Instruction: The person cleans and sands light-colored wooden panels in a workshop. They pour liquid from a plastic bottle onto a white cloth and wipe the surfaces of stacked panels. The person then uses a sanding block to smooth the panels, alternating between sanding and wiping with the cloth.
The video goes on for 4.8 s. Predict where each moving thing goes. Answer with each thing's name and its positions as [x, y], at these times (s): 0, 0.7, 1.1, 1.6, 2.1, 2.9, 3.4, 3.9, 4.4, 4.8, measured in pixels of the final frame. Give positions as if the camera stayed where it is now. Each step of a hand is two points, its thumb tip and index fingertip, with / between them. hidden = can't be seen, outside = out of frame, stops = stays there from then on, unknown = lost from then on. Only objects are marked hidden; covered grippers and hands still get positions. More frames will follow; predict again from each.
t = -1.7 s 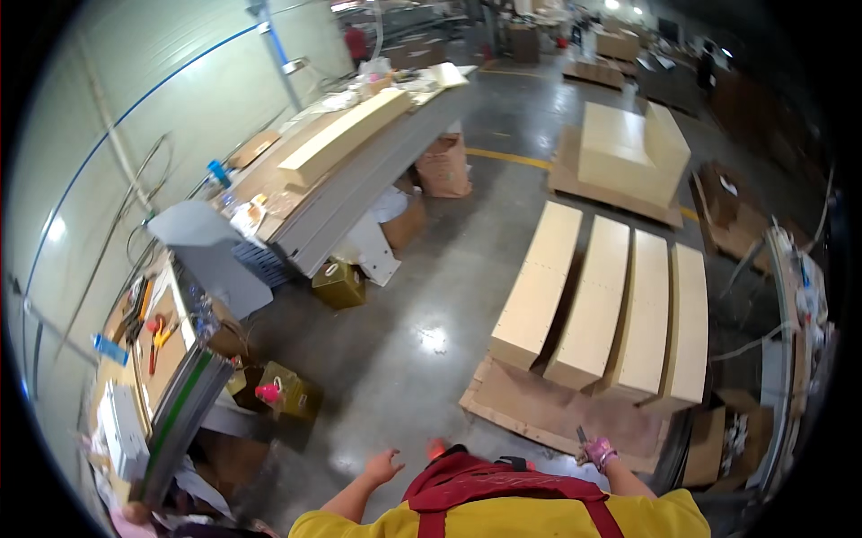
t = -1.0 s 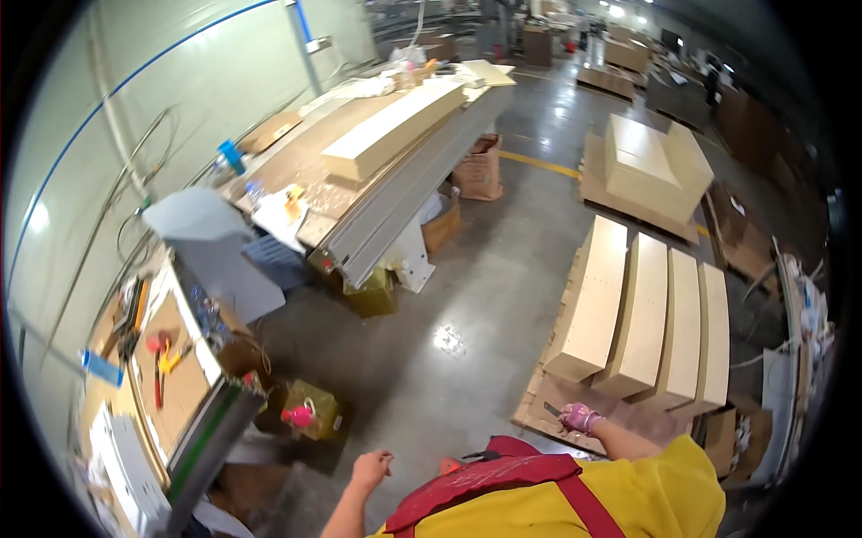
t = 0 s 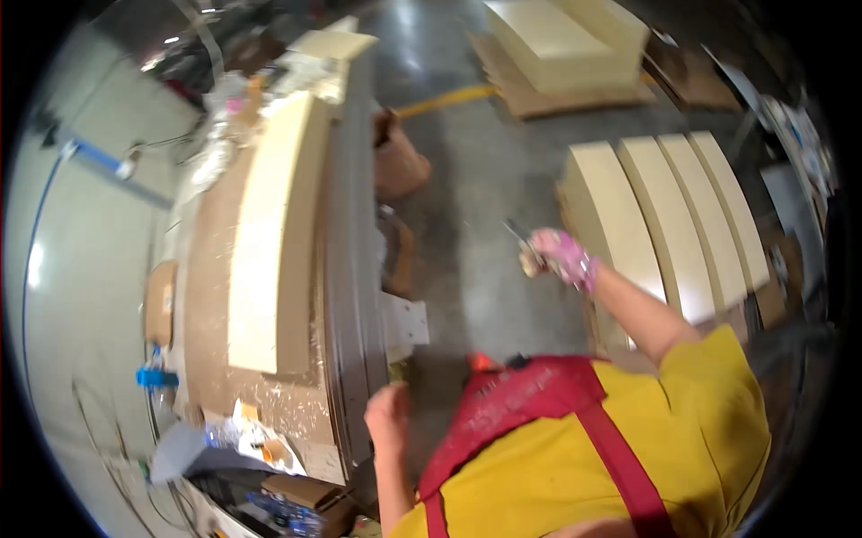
thin metal scraper blade: [519, 235] [443, 106] [338, 78] hidden hidden hidden hidden hidden [292, 71] [292, 71]
white cloth: [296, 85] [296, 85] [296, 85] [296, 85] [254, 75] [326, 49] [370, 47] [347, 128] [293, 66] [287, 22]
left hand: [406, 398]/[402, 391] [351, 166]/[348, 162] [290, 166]/[285, 159] [280, 171]/[274, 169] [272, 122]/[265, 123] [349, 104]/[337, 113] [337, 90]/[333, 99] [391, 161]/[393, 162] [266, 108]/[269, 121] [259, 52]/[266, 54]
right hand: [532, 244]/[528, 255] [457, 104]/[457, 112] [345, 75]/[347, 81] [290, 98]/[288, 93] [271, 64]/[263, 65] [258, 82]/[255, 96] [318, 104]/[313, 136] [344, 101]/[347, 110] [292, 58]/[301, 65] [291, 36]/[284, 49]

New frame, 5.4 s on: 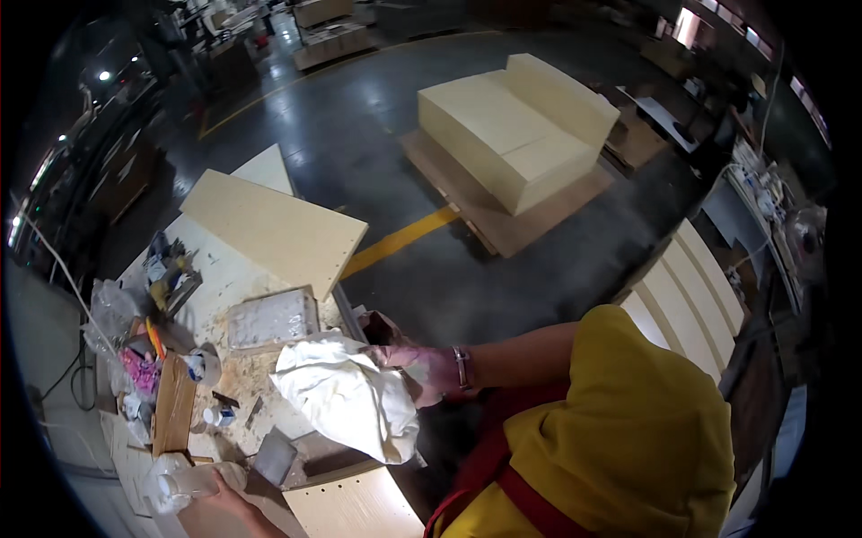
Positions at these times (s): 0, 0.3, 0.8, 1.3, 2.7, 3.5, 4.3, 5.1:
white cloth: [347, 394] [349, 391] [277, 528] outside [599, 518] [670, 434] [704, 411] [644, 408]
clear plastic bottle with white cap: [202, 480] [195, 495] outside outside [701, 485] [711, 381] [689, 382] [662, 374]
left hand: [211, 471]/[197, 480] [211, 482]/[194, 487] outside outside [714, 485]/[702, 510] [715, 374]/[716, 383] [679, 385]/[685, 376] [653, 381]/[653, 359]
right hand: [370, 364]/[350, 369] [374, 354]/[364, 364] [254, 496]/[232, 504] outside outside [680, 453]/[687, 439] [707, 419]/[708, 410] [646, 405]/[645, 403]

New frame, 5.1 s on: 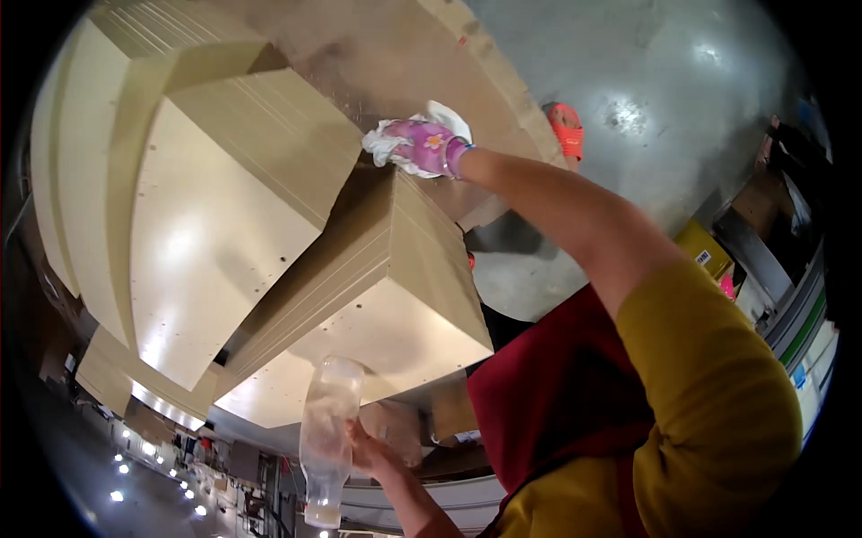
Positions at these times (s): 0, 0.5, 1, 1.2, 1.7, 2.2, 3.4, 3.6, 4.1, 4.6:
white cloth: [404, 140] [476, 352] [380, 149] [352, 141] [449, 159] [391, 190] [295, 51] [269, 78] [304, 40] [264, 81]
clear plastic bottle with white cap: [330, 437] [323, 434] [124, 368] [136, 344] [142, 338] [135, 348] [170, 363] [166, 364] [198, 336] [204, 374]
left hand: [346, 418]/[305, 430] [334, 426]/[295, 428] [133, 343]/[107, 356] [144, 315]/[120, 330] [148, 318]/[126, 325] [143, 319]/[121, 333] [172, 324]/[151, 331] [170, 328]/[153, 345] [207, 305]/[173, 317] [206, 342]/[200, 347]
right hand: [396, 151]/[388, 132] [506, 304]/[473, 287] [377, 128]/[372, 131] [347, 145]/[346, 156] [475, 145]/[458, 135] [391, 225]/[372, 217] [288, 48]/[287, 41] [254, 72]/[243, 82] outside [268, 72]/[265, 69]

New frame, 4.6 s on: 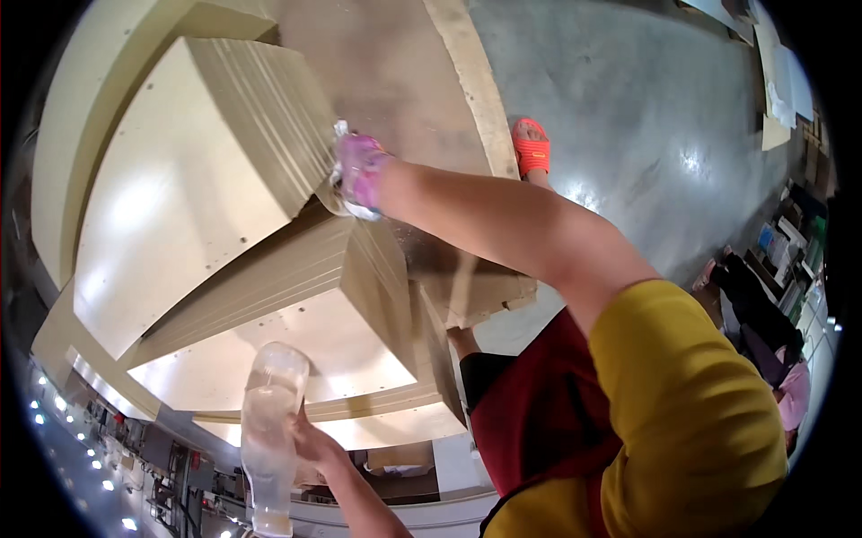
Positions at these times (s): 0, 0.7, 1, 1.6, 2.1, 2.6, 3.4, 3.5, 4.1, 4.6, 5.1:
white cloth: [347, 175] [441, 157] [391, 153] [407, 184] [404, 83] [190, 19] [281, 28] [252, 35] [238, 17] outside hidden
clear plastic bottle with white cap: [272, 433] [53, 331] [59, 247] [57, 242] [63, 255] [60, 251] [65, 242] [65, 245] [67, 254] [99, 258] [106, 300]
left hand: [284, 413]/[257, 406] [58, 307]/[45, 320] [71, 214]/[61, 231] [74, 206]/[75, 210] [75, 221]/[73, 219] [80, 217]/[80, 214] [77, 214]/[74, 217] unknown
right hand: [355, 168]/[351, 160] [464, 131]/[445, 116] [391, 154]/[383, 140] [424, 174]/[407, 167] [405, 64]/[391, 66] [191, 48]/[169, 52] [281, 20]/[279, 28] [244, 15]/[243, 21] [247, 7]/[245, 13] outside unknown

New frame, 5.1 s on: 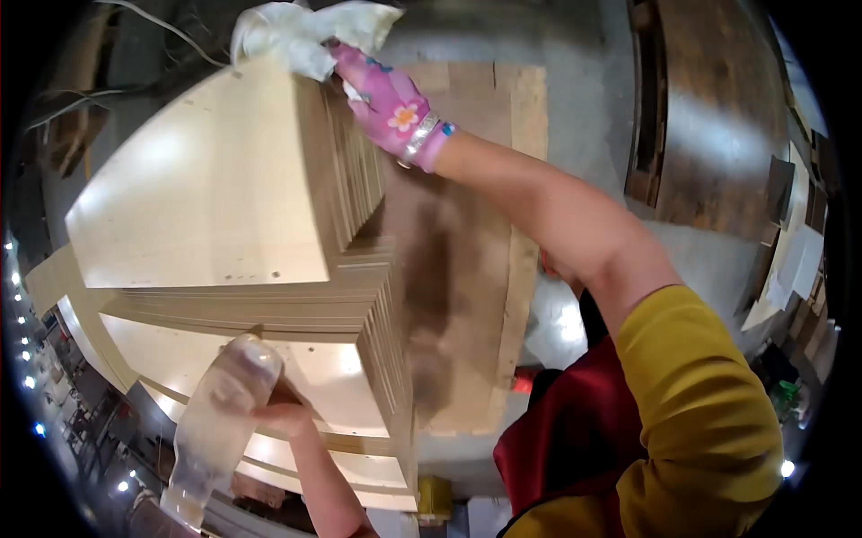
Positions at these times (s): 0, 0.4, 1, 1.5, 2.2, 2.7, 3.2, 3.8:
white cloth: [303, 36] [370, 63] [395, 130] [644, 282] [632, 503] outside outside outside
clear plastic bottle with white cap: [218, 425] [229, 431] [219, 427] [265, 445] outside outside outside outside
left hand: [239, 411]/[213, 370] [254, 429]/[215, 384] [245, 415]/[212, 377] [300, 435]/[266, 421] outside outside outside outside
right hand: [347, 89]/[330, 63] [380, 66]/[371, 59] [412, 141]/[405, 131] [668, 285]/[649, 259] [656, 502]/[634, 496] outside unknown

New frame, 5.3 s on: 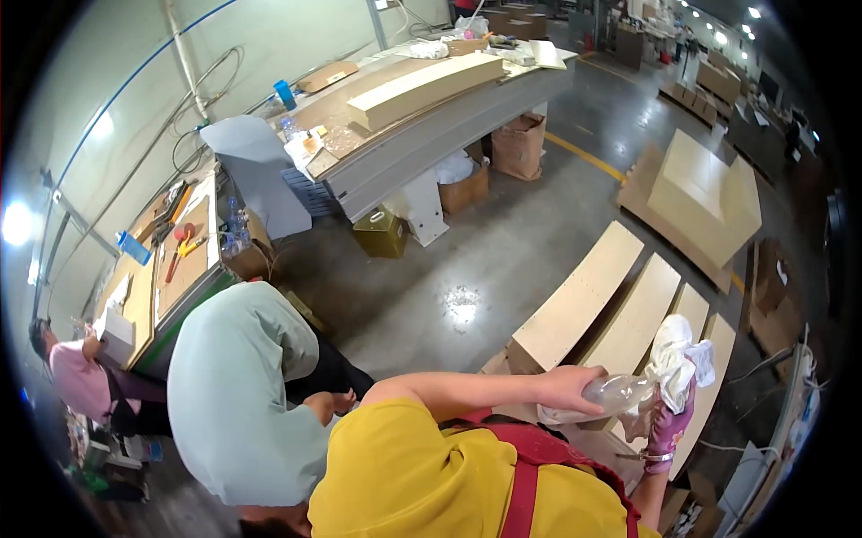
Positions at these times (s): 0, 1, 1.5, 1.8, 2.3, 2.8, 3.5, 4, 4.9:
white cloth: [677, 360] [505, 345] [447, 255] [463, 221] [520, 163] [567, 143] [638, 143] [644, 140] [661, 151]
clear plastic bottle with white cap: [599, 398] [453, 326] [400, 223] [431, 191] [492, 137] [556, 113] [640, 120] [649, 137] [689, 189]
left hand: [599, 414]/[604, 377] [442, 338]/[455, 312] [385, 232]/[401, 209] [416, 197]/[436, 180] [480, 140]/[494, 130] [545, 111]/[560, 109] [631, 115]/[645, 119] [642, 132]/[656, 139] [681, 178]/[683, 193]
right hand: [664, 388]/[687, 364] [507, 344]/[501, 337] [462, 253]/[459, 244] [475, 217]/[471, 211] [532, 158]/[526, 155] [580, 146]/[577, 141] [647, 149]/[646, 147] [650, 145]/[653, 148] [654, 153]/[665, 159]

